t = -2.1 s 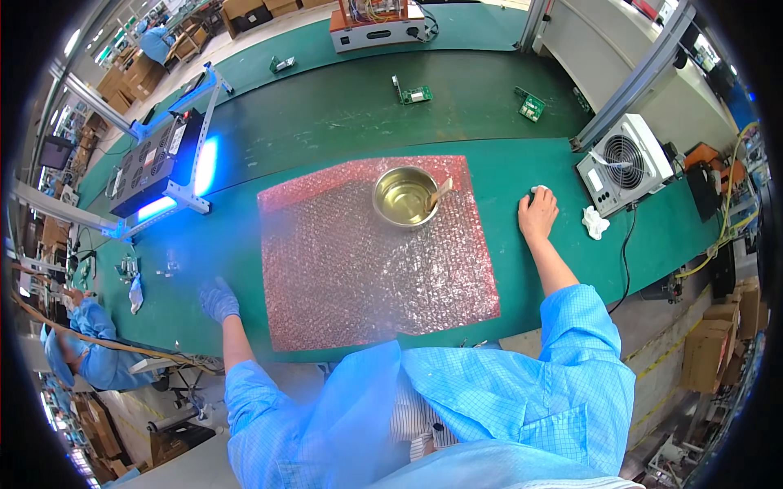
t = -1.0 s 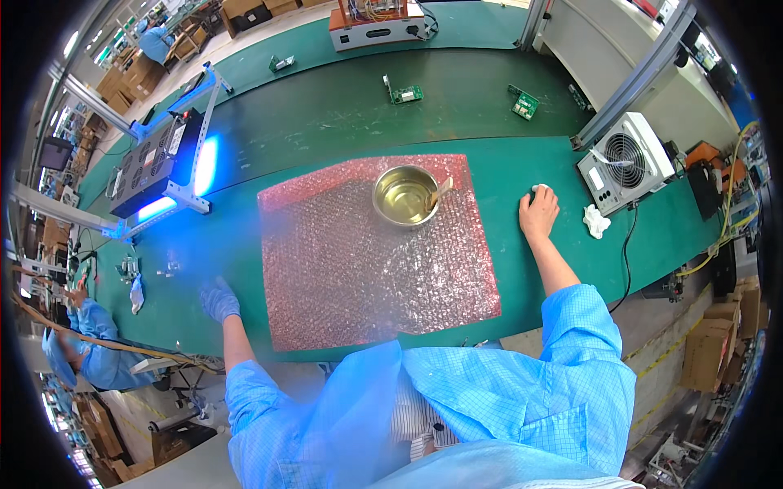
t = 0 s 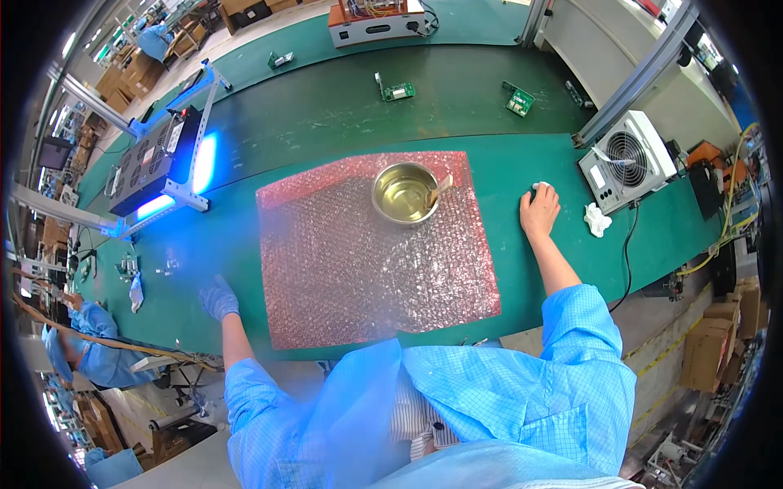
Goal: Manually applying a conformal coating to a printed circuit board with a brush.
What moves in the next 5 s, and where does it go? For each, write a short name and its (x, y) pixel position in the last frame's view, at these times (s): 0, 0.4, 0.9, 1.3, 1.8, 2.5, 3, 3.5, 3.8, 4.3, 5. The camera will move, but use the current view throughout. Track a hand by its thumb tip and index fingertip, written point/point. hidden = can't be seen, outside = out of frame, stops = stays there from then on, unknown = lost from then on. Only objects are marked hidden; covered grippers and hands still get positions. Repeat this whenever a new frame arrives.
wooden-handled brush: (440, 188) (440, 188) (440, 188) (440, 188) (440, 188) (437, 188) (439, 182) (454, 165) (436, 185) (463, 182) (453, 188)
green circuit board: (398, 90) (398, 90) (398, 90) (389, 93) (336, 114) (320, 238) (342, 236) (340, 236) (348, 235) (345, 236) (350, 220)
left hand: (216, 275)/(206, 282) (217, 241)/(214, 252) (338, 113)/(325, 114) (375, 91)/(363, 89) (324, 124)/(318, 124) (298, 234)/(294, 240) (319, 231)/(316, 232) (317, 231)/(315, 233) (319, 230)/(319, 229) (318, 232)/(318, 229) (323, 225)/(324, 217)
right hand: (529, 193)/(539, 186) (531, 194)/(540, 187) (530, 195)/(540, 188) (531, 201)/(540, 192) (533, 196)/(541, 185) (437, 177)/(446, 174) (443, 167)/(452, 169) (468, 152)/(470, 155) (448, 180)/(451, 181) (481, 171)/(480, 171) (469, 180)/(468, 181)

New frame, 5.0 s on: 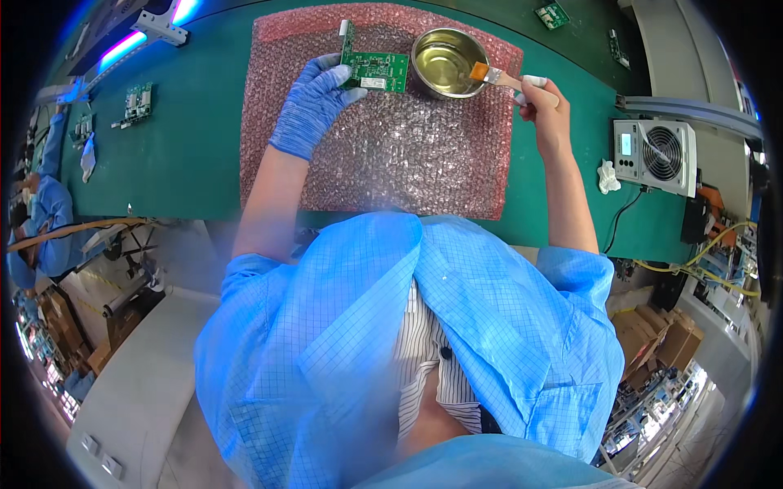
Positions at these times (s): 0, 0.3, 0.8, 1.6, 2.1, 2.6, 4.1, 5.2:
wooden-handled brush: (509, 82) (534, 88) (494, 76) (477, 104) (476, 118) (457, 107) (475, 82) (490, 87)
green circuit board: (377, 71) (381, 76) (419, 82) (418, 81) (413, 77) (414, 78) (415, 48) outside
left hand: (341, 68)/(341, 60) (345, 58)/(349, 52) (402, 41)/(412, 44) (408, 47)/(411, 45) (399, 45)/(400, 40) (403, 47)/(403, 42) (386, 35)/(382, 28) outside
right hand: (526, 81)/(521, 81) (550, 87)/(544, 85) (519, 84)/(510, 72) (485, 109)/(485, 100) (486, 118)/(485, 109) (462, 105)/(465, 95) (486, 84)/(481, 82) (503, 96)/(501, 96)

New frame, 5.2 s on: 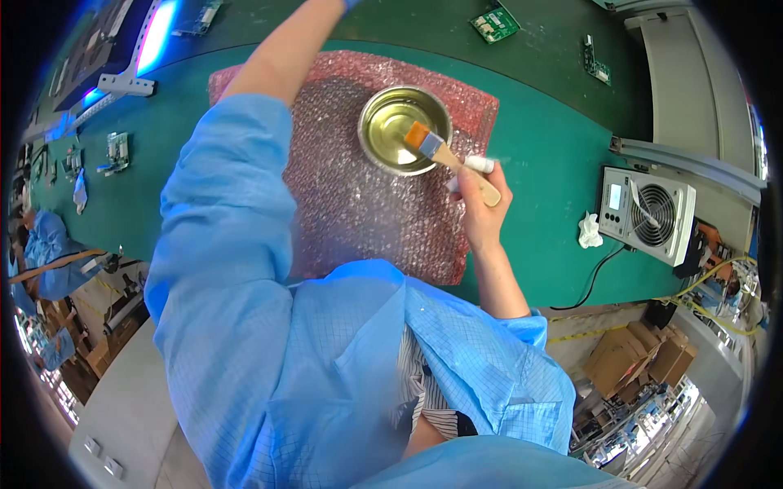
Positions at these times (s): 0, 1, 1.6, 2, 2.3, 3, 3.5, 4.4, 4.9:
wooden-handled brush: (450, 160) (456, 168) (458, 155) (455, 146) (478, 151) (440, 175) (433, 190) (413, 191) (434, 175)
green circuit board: (494, 23) (494, 23) (379, 26) (262, 135) (272, 157) (376, 180) (377, 176) (368, 179) (364, 184)
left hand: outside outside (356, 10)/(360, 16) (239, 124)/(242, 120) (245, 134)/(250, 125) (363, 132)/(380, 118) (362, 133)/(376, 119) (356, 136)/(368, 116) (353, 139)/(366, 120)
right hand: (464, 170)/(464, 167) (471, 177)/(471, 173) (476, 148)/(469, 150) (466, 137)/(462, 142) (494, 141)/(487, 145) (461, 187)/(455, 163) (442, 194)/(441, 185) (421, 196)/(423, 187) (449, 180)/(443, 168)

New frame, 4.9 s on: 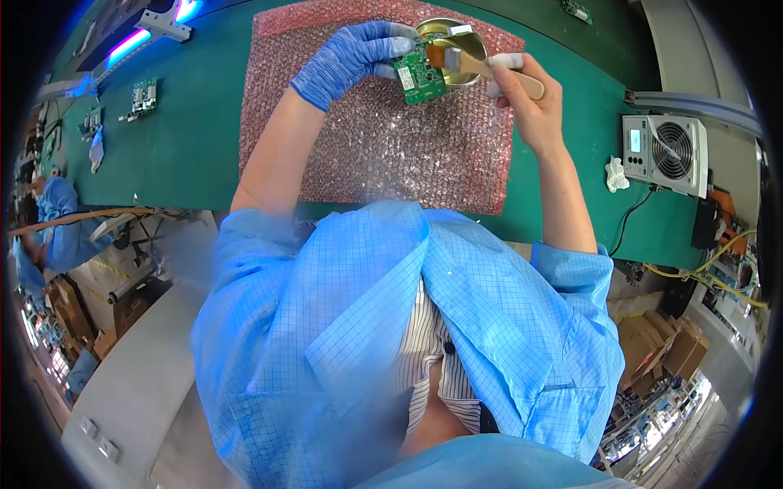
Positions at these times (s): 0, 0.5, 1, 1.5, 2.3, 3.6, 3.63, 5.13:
wooden-handled brush: (482, 68) (486, 61) (482, 77) (478, 66) (472, 66) (525, 74) (530, 74) (508, 66)
green circuit board: (420, 72) (417, 58) (413, 42) (416, 28) (417, 25) outside outside hidden
green circuit board: (575, 10) (575, 10) (575, 10) (575, 10) (575, 10) (575, 10) (575, 10) (325, 8)
left hand: (404, 43)/(413, 35) (392, 37)/(399, 25) (381, 28)/(385, 16) (383, 13)/(385, 5) (394, 11)/(390, 0) outside outside (290, 16)/(298, 14)
right hand: (498, 68)/(489, 66) (500, 63)/(493, 58) (492, 80)/(488, 79) (497, 67)/(493, 69) (483, 65)/(481, 68) (541, 81)/(538, 79) (546, 83)/(543, 81) (520, 61)/(514, 62)

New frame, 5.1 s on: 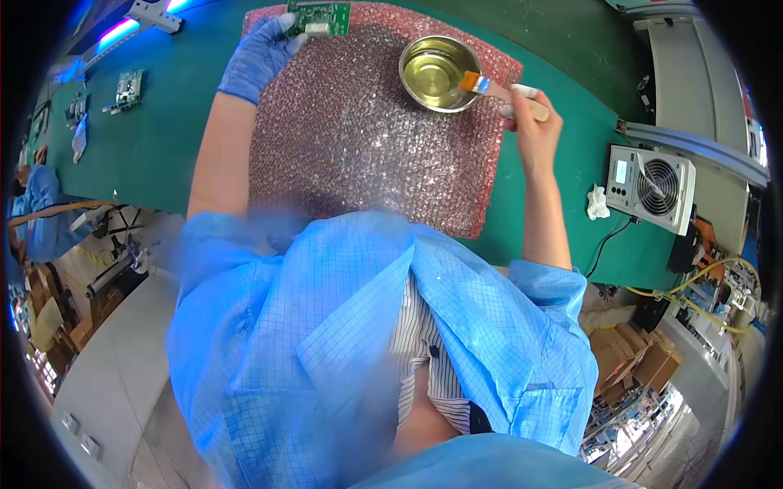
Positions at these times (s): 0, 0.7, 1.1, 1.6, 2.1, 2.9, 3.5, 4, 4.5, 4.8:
wooden-handled brush: (503, 94) (492, 98) (470, 97) (478, 104) (456, 100) (473, 103) (467, 110) (459, 91) (459, 105) (445, 113)
green circuit board: (319, 18) (407, 104) (412, 113) (410, 101) (409, 100) (398, 93) (400, 80) (406, 78) (408, 57) (405, 56)
left hand: (284, 18)/(292, 16) (398, 57)/(411, 53) (408, 65)/(416, 60) (402, 58)/(406, 49) (399, 57)/(404, 49) (386, 56)/(392, 45) (372, 48)/(380, 35) (375, 48)/(379, 35) (370, 36)/(372, 23) (371, 33)/(374, 22)
right hand: (516, 91)/(510, 90) (513, 109)/(505, 92) (486, 103)/(479, 93) (492, 112)/(486, 105) (466, 106)/(462, 95) (479, 109)/(472, 104) (477, 119)/(473, 109) (467, 98)/(467, 89) (473, 109)/(472, 106) (461, 113)/(459, 111)

